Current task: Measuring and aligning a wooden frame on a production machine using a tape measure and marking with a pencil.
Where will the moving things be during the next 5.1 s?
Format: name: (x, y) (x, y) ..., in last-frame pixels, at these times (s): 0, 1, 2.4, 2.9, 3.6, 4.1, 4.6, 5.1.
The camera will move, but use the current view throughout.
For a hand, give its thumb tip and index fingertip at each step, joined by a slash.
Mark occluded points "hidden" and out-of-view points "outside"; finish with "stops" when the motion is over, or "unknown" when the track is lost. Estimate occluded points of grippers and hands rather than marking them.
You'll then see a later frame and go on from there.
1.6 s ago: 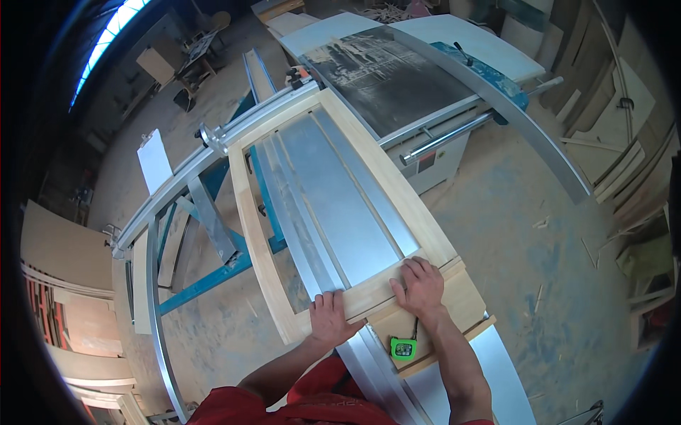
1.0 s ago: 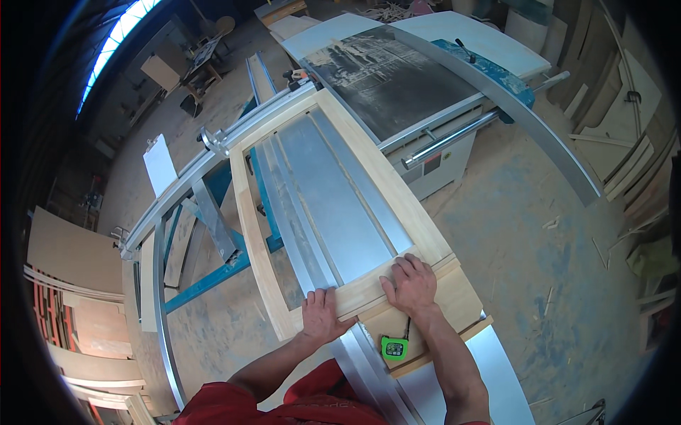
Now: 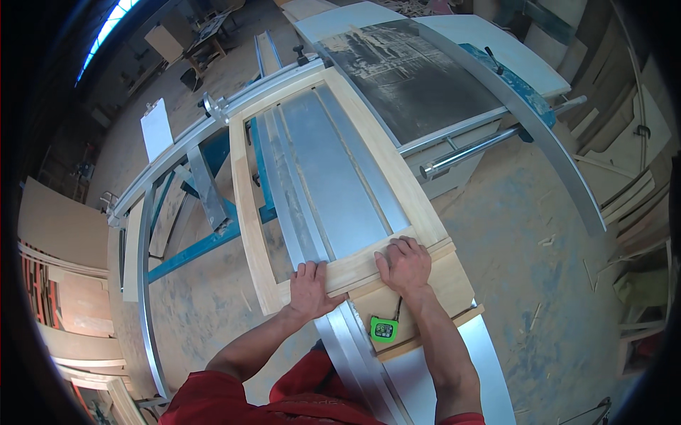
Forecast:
rectangular wooden frame: (325, 175) (308, 148) (291, 110) (285, 96) (282, 78) (280, 67) (278, 58) (272, 54)
metal sliding saw table: (396, 317) (396, 284) (381, 235) (368, 212) (356, 186) (344, 168) (336, 149) (334, 135)
right hand: (380, 255)/(390, 251) (368, 211)/(374, 208) unknown

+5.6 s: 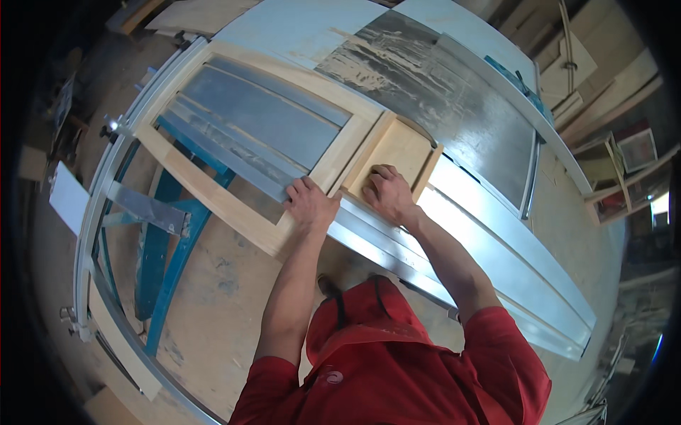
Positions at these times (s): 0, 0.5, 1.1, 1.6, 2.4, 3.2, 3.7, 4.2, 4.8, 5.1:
rectangular wooden frame: (245, 130) (235, 132) (218, 120) (183, 108) stops
green tape measure: (372, 188) hidden hidden hidden (264, 164) (287, 163) (234, 210) (222, 215) (216, 229) (227, 233)
wooden jig board with raised edges: (394, 161) (394, 161) (394, 161) (394, 161) (394, 161) (394, 161) (257, 119) (299, 126) (369, 173) (416, 199)
thin wooden offcut strip: hidden hidden (279, 47) (344, 2) outside hidden hidden hidden hidden hidden
metal sliding saw table: (399, 191) (376, 189) (346, 176) (300, 165) stops
left hand: (339, 197)/(309, 186) (315, 179)/(287, 168) (306, 97)/(306, 77) (266, 10)/(268, 11) outside (208, 133)/(207, 124) (196, 159)/(203, 159) (213, 168)/(221, 168) (222, 193)/(227, 194) (236, 202)/(238, 201)
right hand: (370, 193)/(373, 183) (345, 171)/(351, 161) (313, 148)/(319, 138) (291, 119)/(296, 107) (231, 107)/(240, 94) (218, 131)/(228, 120) (223, 139)/(229, 135) (281, 149)/(290, 153) (354, 192)/(360, 195) (409, 209)/(412, 212)

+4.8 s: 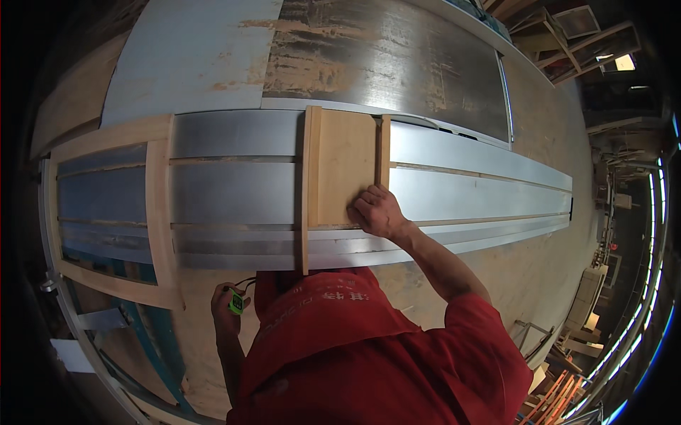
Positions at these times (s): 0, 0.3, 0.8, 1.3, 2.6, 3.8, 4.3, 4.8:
rectangular wooden frame: (101, 212) (101, 212) (101, 212) (114, 264) (162, 247) (162, 247) (162, 247) (515, 259)
green tape measure: (235, 303) (249, 293) (223, 332) (201, 335) (255, 366) (420, 359) (516, 329) (511, 314)
wooden jig board with raised edges: (346, 168) (400, 163) (494, 182) (567, 197) stops
metal sliding saw table: (266, 189) (266, 189) (266, 189) hidden (276, 199) (413, 190) (489, 196) (489, 196)
left hand: (228, 291)/(232, 286) (243, 283)/(244, 280) (200, 318)/(209, 318) (182, 324)/(190, 320) (238, 361)/(241, 356) (423, 355)/(406, 352) (519, 324)/(513, 324) (511, 310)/(509, 310)
right hand: (354, 211)/(361, 211) (408, 189)/(412, 191) (478, 204)/(486, 199) unknown

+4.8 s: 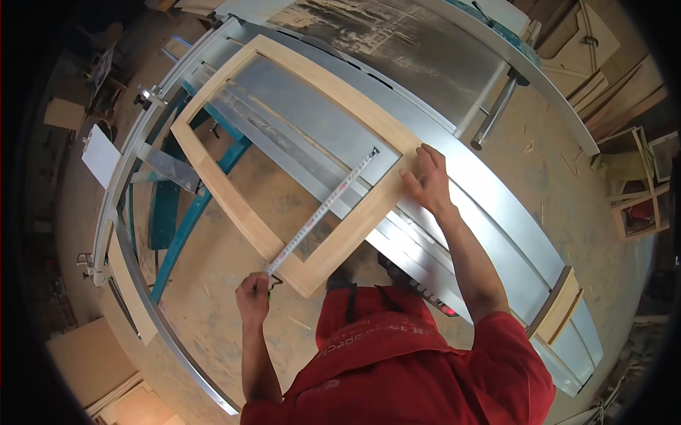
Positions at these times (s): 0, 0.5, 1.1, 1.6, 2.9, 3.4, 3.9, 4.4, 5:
rectangular wooden frame: (289, 149) (364, 164) (335, 167) (404, 175) (369, 150) (320, 122) (308, 104) stops
green tape measure: (263, 285) (346, 256) (338, 253) (397, 268) (431, 199) (317, 108) (284, 67) stops
left hand: (264, 275)/(267, 279) (355, 248)/(351, 250) (344, 248)/(340, 250) (400, 256)/(394, 257) (441, 179)/(438, 180) (320, 91)/(323, 93) (284, 55)/(285, 55) stops
right hand: (407, 168)/(421, 150) (443, 194)/(455, 171) (425, 196)/(431, 173) (469, 208)/(473, 186) (454, 191)/(459, 170) (445, 188)/(453, 169) (433, 178)/(443, 162) (430, 173)/(438, 155) (430, 174)/(439, 155)

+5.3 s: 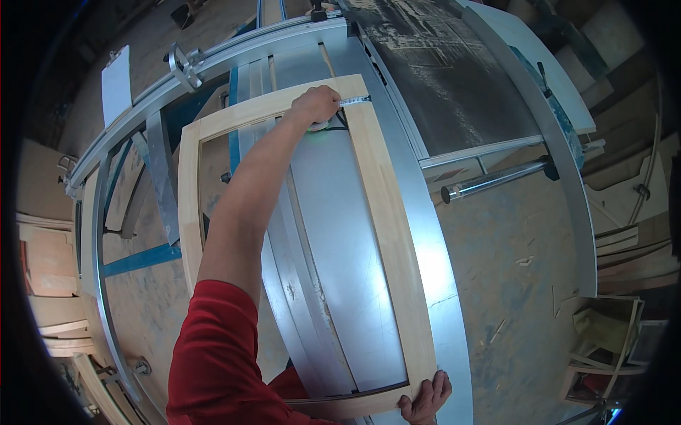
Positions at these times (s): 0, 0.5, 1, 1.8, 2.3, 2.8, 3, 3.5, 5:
rectangular wooden frame: (305, 242) (306, 242) (309, 243) (313, 242) (285, 290) (418, 411) outside (342, 381) (546, 272)
green tape measure: (320, 124) (318, 124) (319, 125) (320, 124) (298, 241) (433, 413) outside outside hidden
right hand: (401, 397)/(427, 378) (402, 397)/(427, 377) (404, 395)/(429, 377) (404, 395)/(428, 376) (392, 417)/(416, 402) (451, 408)/(469, 392) outside outside (543, 359)/(536, 354)

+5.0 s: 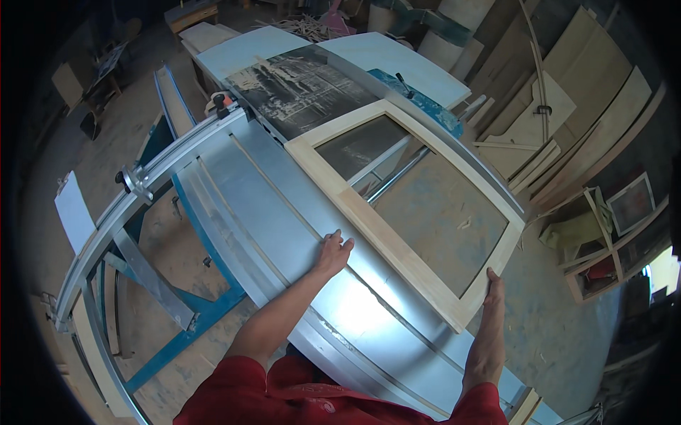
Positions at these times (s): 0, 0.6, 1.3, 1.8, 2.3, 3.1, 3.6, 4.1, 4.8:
rectangular wooden frame: (417, 193) (414, 170) (408, 173) (403, 168) (398, 162) (386, 160) (382, 161) stops
left hand: (351, 241)/(341, 234) (345, 212)/(331, 205) (352, 211)/(338, 204) (344, 203)/(331, 199) (336, 195)/(323, 190) (333, 187)/(320, 182) stops
right hand: (488, 267)/(482, 267) (464, 245)/(463, 244) (464, 250)/(474, 243) (458, 241)/(471, 231) (451, 234)/(467, 225) (446, 227)/(464, 219) stops

